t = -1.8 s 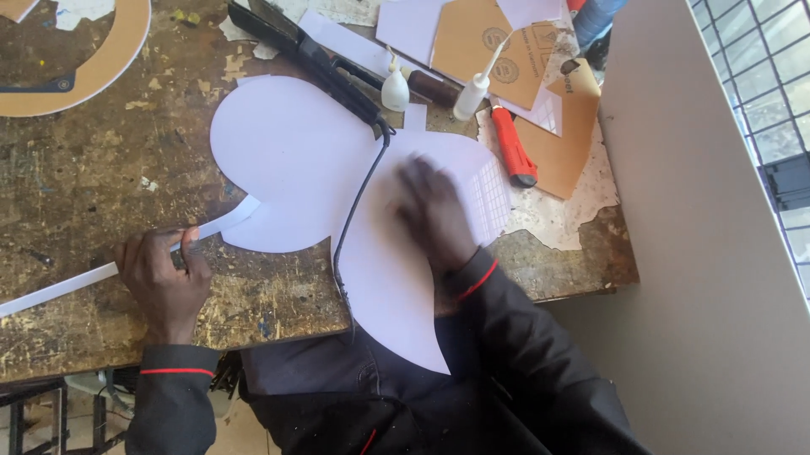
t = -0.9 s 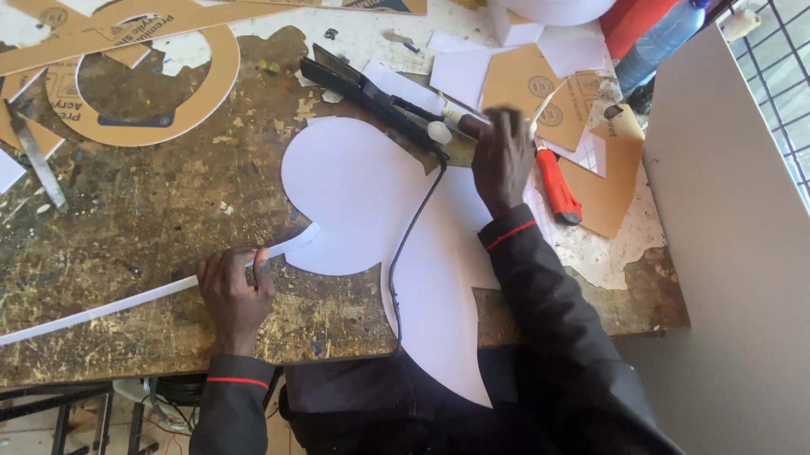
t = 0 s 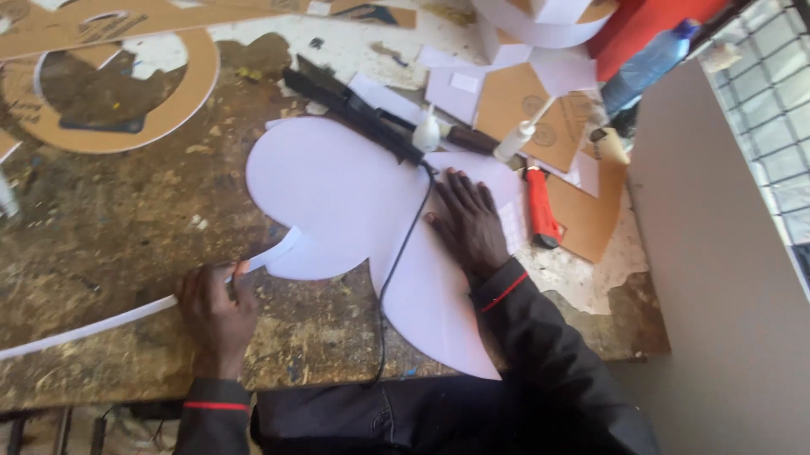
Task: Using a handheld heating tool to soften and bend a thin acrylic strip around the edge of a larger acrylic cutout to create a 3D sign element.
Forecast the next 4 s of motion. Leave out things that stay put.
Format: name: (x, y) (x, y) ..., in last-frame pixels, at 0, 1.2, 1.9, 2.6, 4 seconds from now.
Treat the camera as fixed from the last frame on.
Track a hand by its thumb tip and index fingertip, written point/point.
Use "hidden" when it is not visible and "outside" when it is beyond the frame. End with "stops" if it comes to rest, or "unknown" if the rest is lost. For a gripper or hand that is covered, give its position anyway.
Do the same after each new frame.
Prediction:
large white acrylic cutout: (395, 227) (423, 228) (422, 224) (424, 213) (424, 213)
long thin white acrylic strip: (133, 315) (86, 320) (66, 328) (81, 322) outside
left hand: (238, 261)/(235, 270) (286, 257)/(272, 254) (277, 257)/(270, 256) (271, 259)/(270, 257) outside
right hand: (426, 217)/(435, 183) (454, 223)/(470, 193) (453, 224)/(469, 195) (397, 241)/(401, 208) (222, 242)/(211, 222)

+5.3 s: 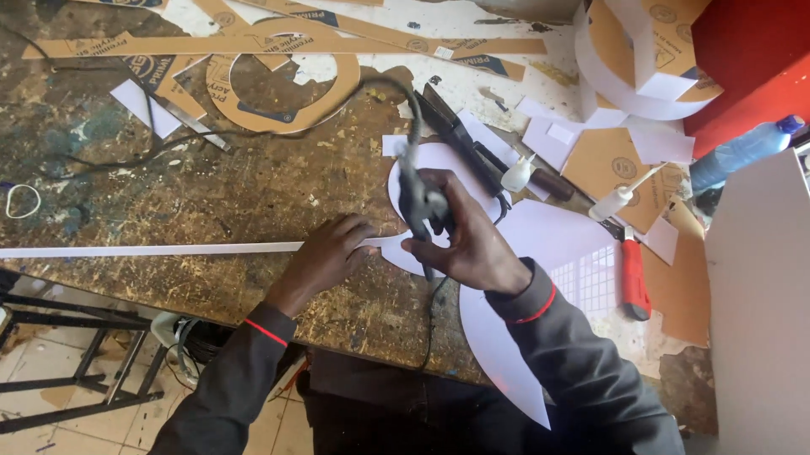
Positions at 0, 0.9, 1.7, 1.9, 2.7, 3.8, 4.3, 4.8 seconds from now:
long thin white acrylic strip: (190, 249) (238, 244) (256, 244) (259, 241) (252, 245) (249, 245) (246, 246) (247, 253)
slim black flat iron heating tool: (421, 215) (384, 93) (402, 157) (382, 143) (355, 159) (346, 153) (345, 154) (351, 162)
right hand: (397, 250)/(408, 180) (425, 165)/(439, 138) (430, 252)/(424, 188) (410, 233)/(415, 167) (373, 251)/(383, 189) (364, 243)/(378, 189) (367, 249)/(378, 189) (369, 257)/(387, 195)

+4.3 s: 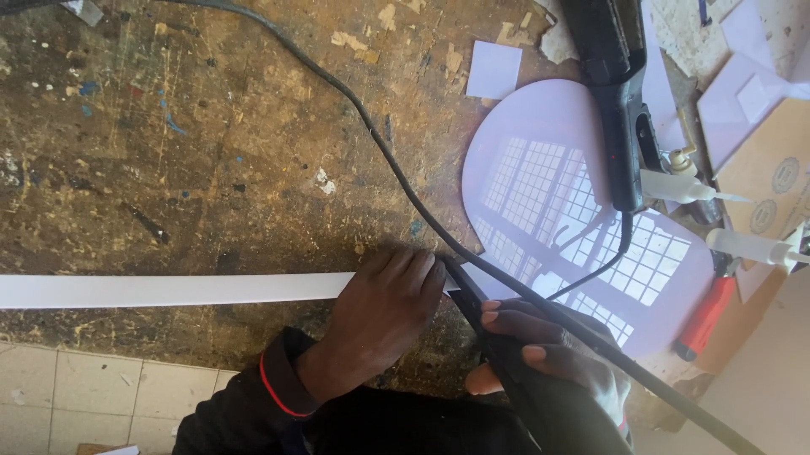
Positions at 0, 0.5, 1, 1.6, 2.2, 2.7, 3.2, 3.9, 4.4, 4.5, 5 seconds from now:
long thin white acrylic strip: (215, 289) (217, 290) (217, 290) (221, 289) (177, 283) (145, 289) (127, 332) (117, 375) (102, 368) (103, 362) outside
slim black flat iron heating tool: (521, 358) (524, 361) (523, 358) (523, 366) (536, 374) (521, 339) (526, 343) (523, 345) (530, 348) (528, 345) (534, 359)
left hand: (432, 274)/(430, 276) (448, 294)/(438, 265) (432, 276)/(437, 264) (435, 276)/(446, 260) (438, 286)/(452, 263) (423, 274)/(435, 262) (422, 284)/(435, 276) (416, 304)/(427, 315) (436, 313)/(440, 312) (434, 312)/(438, 310) (493, 386)/(491, 361)
right hand: (465, 396)/(529, 346) (463, 400)/(533, 338) (461, 397)/(535, 337) (463, 409)/(525, 352) (471, 349)/(488, 342) (486, 328)/(494, 333) (481, 363)/(531, 341) (477, 369)/(532, 348) (481, 366)/(540, 348) (480, 363)/(540, 347) (482, 377)/(544, 359)

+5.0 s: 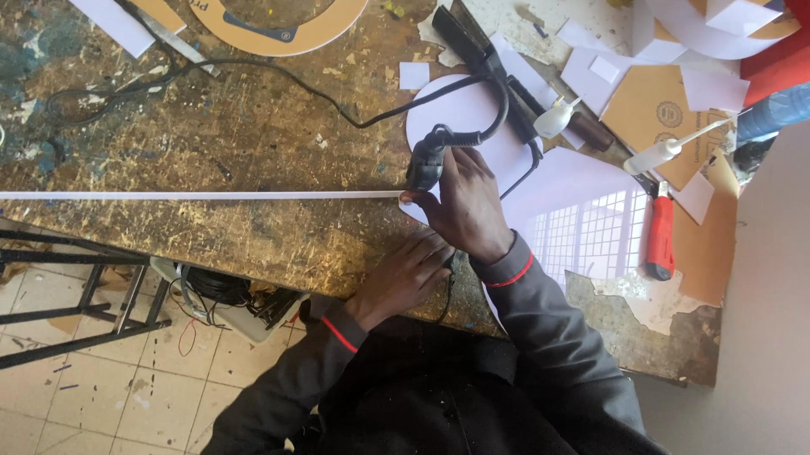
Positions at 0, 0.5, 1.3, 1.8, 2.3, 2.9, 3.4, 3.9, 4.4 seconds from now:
long thin white acrylic strip: (196, 195) (193, 200) (191, 201) (194, 213) (208, 192) (211, 180) (213, 176) (213, 180) (206, 178)
slim black flat iron heating tool: (427, 162) (427, 160) (427, 167) (434, 200) (435, 204) stops
left hand: (449, 266)/(448, 252) (445, 240)/(456, 238) (468, 233)/(477, 220) (445, 281)/(455, 262) (377, 215)/(385, 207) (374, 210)/(390, 207) (391, 215)/(389, 207) (386, 216)/(390, 215) (386, 217)/(389, 219)
right hand: (405, 193)/(427, 152) (409, 192)/(423, 156) (406, 196)/(418, 161) (395, 223)/(406, 198) (391, 220)/(400, 197) (390, 218)/(399, 209) (394, 220)/(405, 211) stops

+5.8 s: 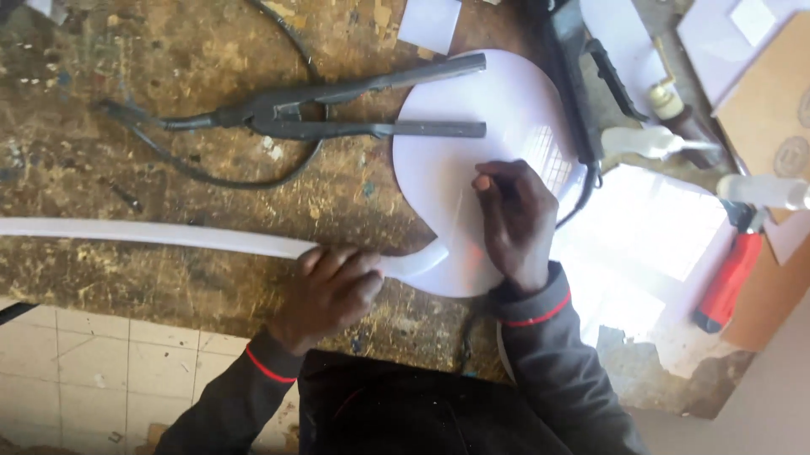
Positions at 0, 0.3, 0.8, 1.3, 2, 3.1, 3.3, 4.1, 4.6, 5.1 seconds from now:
long thin white acrylic strip: (202, 238) (219, 238) (216, 237) (212, 239) (159, 237) (163, 274) (133, 273) (104, 267) (115, 268) (116, 274)
small white glue bottle with short nozzle: (643, 142) (643, 142) (643, 142) (643, 142) (643, 142) (632, 158) (627, 249) (435, 315) (434, 319) (443, 318)
right hand: (482, 175)/(480, 166) (490, 173)/(484, 166) (490, 168)/(486, 162) (491, 171)/(486, 162) (486, 173)/(482, 166) (632, 161)/(658, 156) (591, 264)/(620, 224) (439, 320)/(443, 314) (437, 323)/(439, 320) (446, 324)/(450, 319)

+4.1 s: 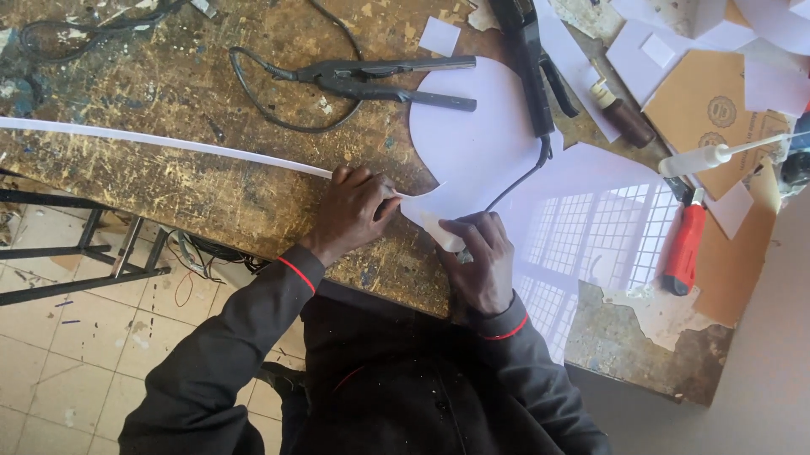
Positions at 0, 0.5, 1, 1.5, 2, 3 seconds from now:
long thin white acrylic strip: (202, 148) (211, 148) (213, 148) (219, 148) (237, 152) (222, 152)
small white glue bottle with short nozzle: (437, 229) (436, 232) (443, 232) (449, 231) (526, 216) (586, 120)
right hand: (440, 240)/(443, 225) (438, 241)/(440, 231) (445, 245)/(449, 232) (451, 241)/(459, 230) (515, 221)/(542, 217) (604, 128)/(614, 101)

